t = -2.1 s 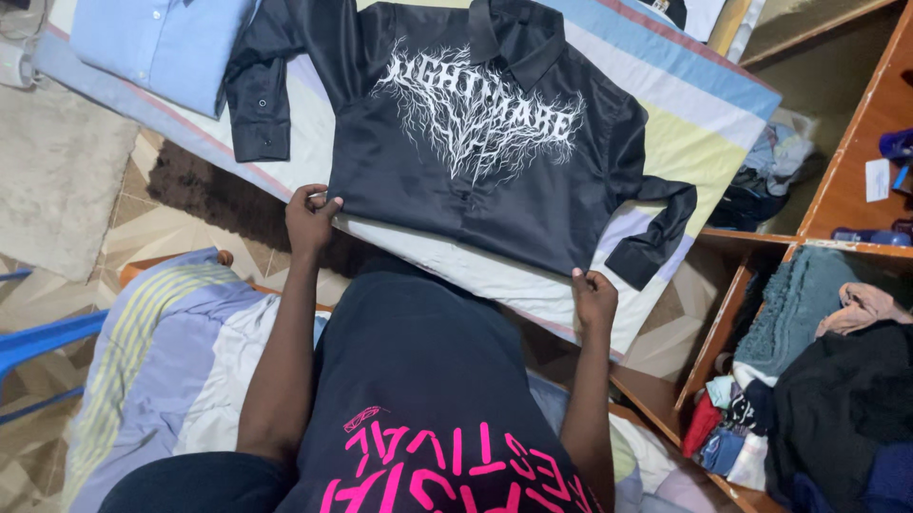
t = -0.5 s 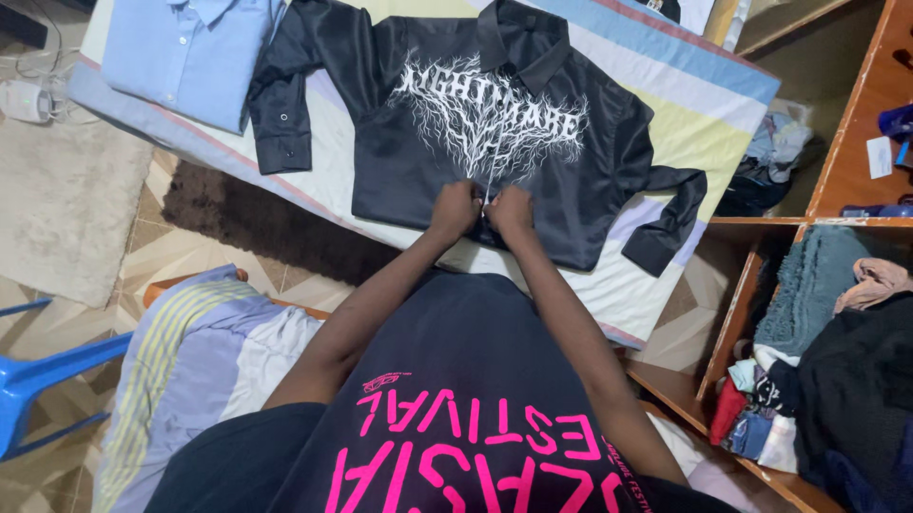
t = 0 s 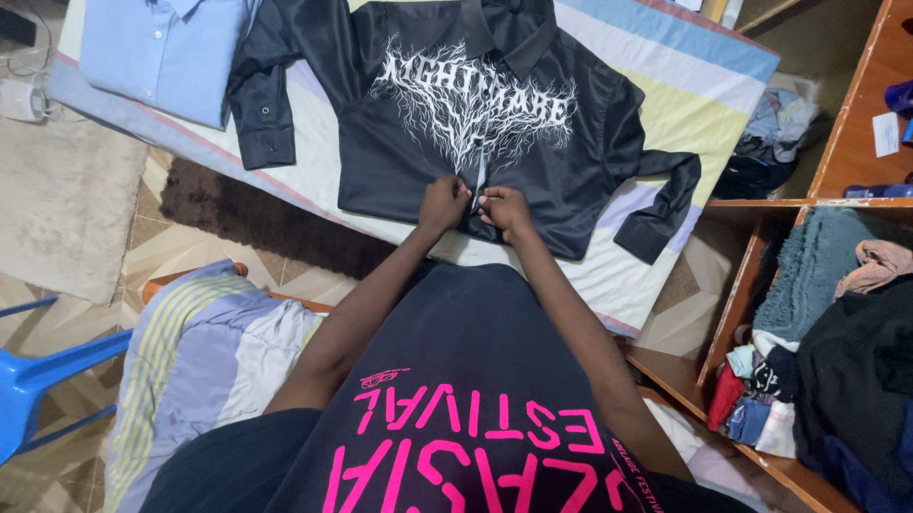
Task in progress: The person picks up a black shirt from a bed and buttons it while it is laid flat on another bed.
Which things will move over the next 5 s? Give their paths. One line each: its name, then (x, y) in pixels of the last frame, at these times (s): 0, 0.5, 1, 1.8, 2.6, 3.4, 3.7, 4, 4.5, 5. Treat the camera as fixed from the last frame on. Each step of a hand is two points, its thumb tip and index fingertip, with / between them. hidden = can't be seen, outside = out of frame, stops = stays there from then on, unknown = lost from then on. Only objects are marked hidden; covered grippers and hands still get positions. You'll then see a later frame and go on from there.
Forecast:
left hand: (467, 191)/(461, 192) (469, 191)/(464, 190) (469, 191)/(464, 195) (471, 185)/(466, 191) (466, 201)/(465, 179) (465, 213)/(467, 167) (475, 149)/(469, 144) (479, 135)/(473, 137) stops
right hand: (479, 198)/(480, 194) (475, 197)/(478, 191) (480, 194)/(477, 192) (476, 194)/(476, 196) (483, 198)/(489, 193) (482, 154)/(490, 151) stops

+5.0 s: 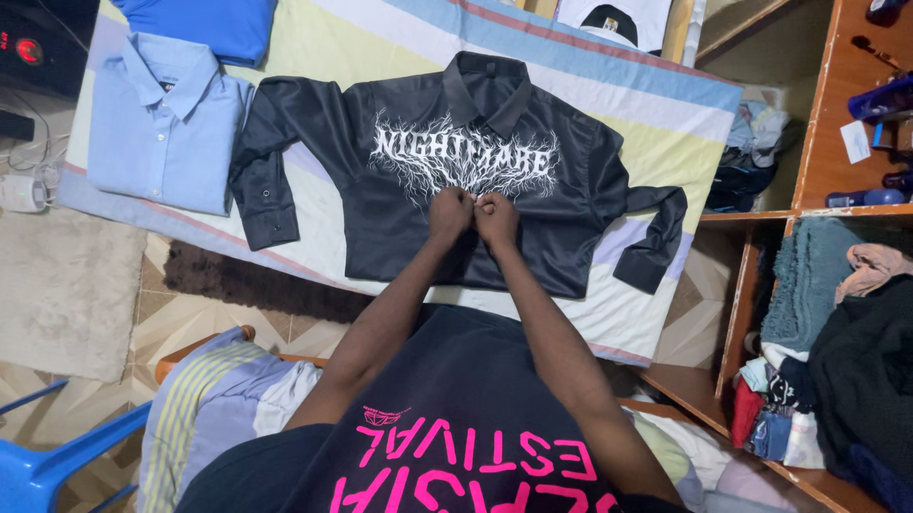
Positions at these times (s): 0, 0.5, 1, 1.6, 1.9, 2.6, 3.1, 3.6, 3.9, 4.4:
left hand: (474, 195)/(467, 199) (471, 195)/(466, 200) (473, 170)/(471, 162) (488, 147)/(474, 145) (485, 151)/(480, 153) (465, 151)/(463, 155) (475, 150)/(469, 152) (477, 147)/(471, 148) (473, 146)/(468, 145) (476, 151)/(473, 156)
right hand: (477, 205)/(480, 206) (480, 202)/(476, 206) (473, 159)/(489, 158) (491, 171)/(490, 169) (488, 163)/(484, 159) (492, 169)/(493, 166) (480, 158)/(479, 163) (478, 155)/(479, 154) (481, 158)/(479, 154) (482, 161)/(484, 161)

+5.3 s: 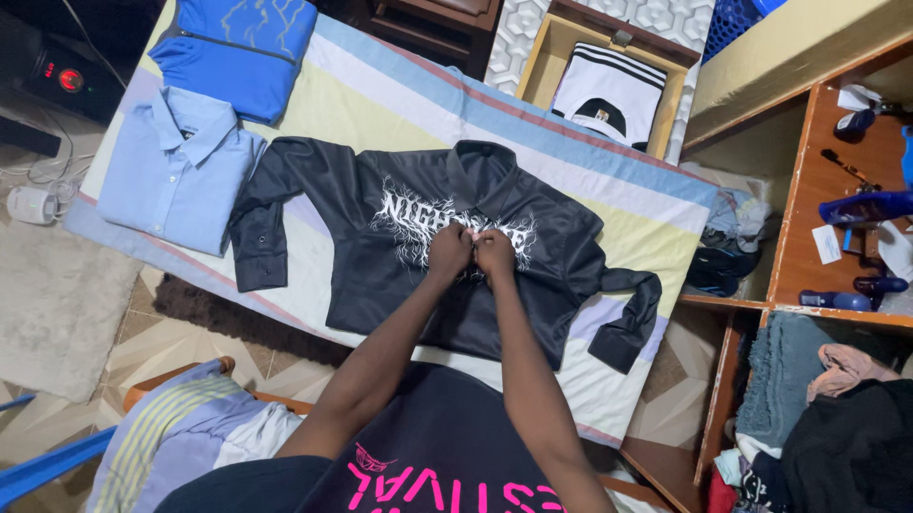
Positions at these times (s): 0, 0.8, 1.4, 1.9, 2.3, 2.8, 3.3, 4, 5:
black shirt with white print: (454, 254) (451, 259) (448, 254) (437, 293) (429, 314) (435, 310) (437, 305) stops
left hand: (469, 228)/(464, 234) (369, 235)/(340, 221) (354, 244)/(350, 247) (331, 290)/(333, 291) (364, 291)/(356, 282) (444, 248)/(445, 244) (452, 258)/(447, 250) (457, 256)/(448, 254) (456, 259)/(453, 260)
right hand: (472, 235)/(474, 239) (559, 281)/(601, 278) (544, 307)/(571, 314) (547, 365)/(552, 363) (549, 350)/(569, 358) (448, 247)/(450, 268) (458, 250)/(456, 262) (462, 252)/(464, 259) (463, 257)/(466, 273)

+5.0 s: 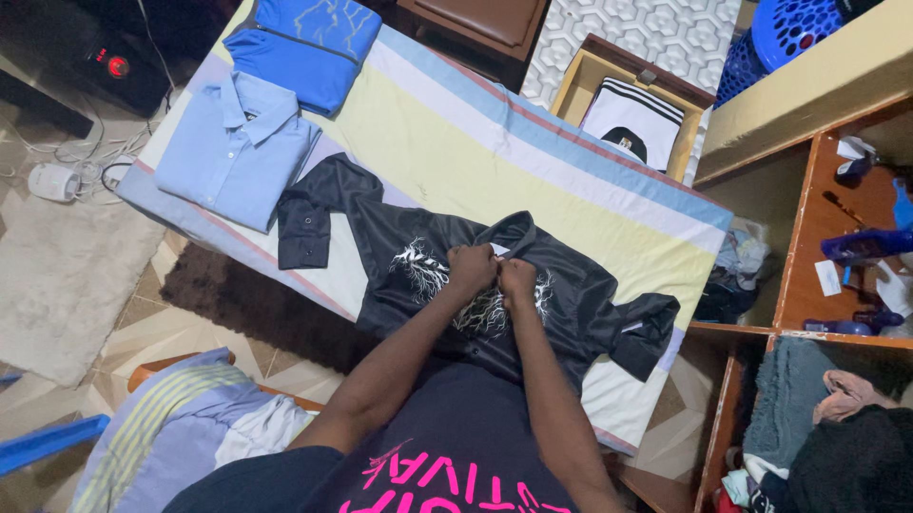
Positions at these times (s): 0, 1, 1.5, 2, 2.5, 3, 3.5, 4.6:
right hand: (498, 257)/(500, 272) (503, 259)/(509, 258) (502, 259)/(501, 259) (503, 263)/(503, 264) (503, 263)/(512, 261) (509, 261)/(515, 259) (509, 269)/(513, 266) (512, 262)/(503, 267)

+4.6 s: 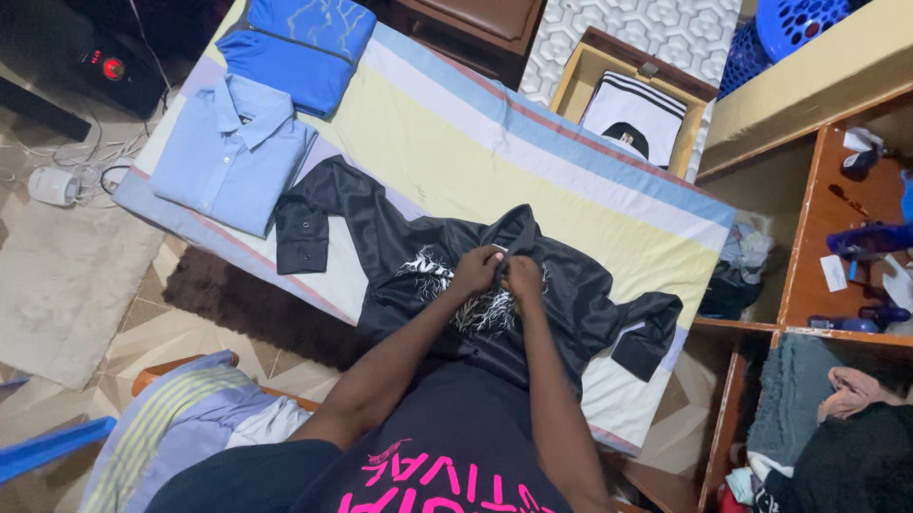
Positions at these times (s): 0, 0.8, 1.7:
left hand: (499, 254)/(502, 251) (455, 262)/(452, 249) (411, 246)/(397, 230)
right hand: (512, 256)/(504, 261) (516, 260)/(511, 266) (529, 273)/(513, 279)

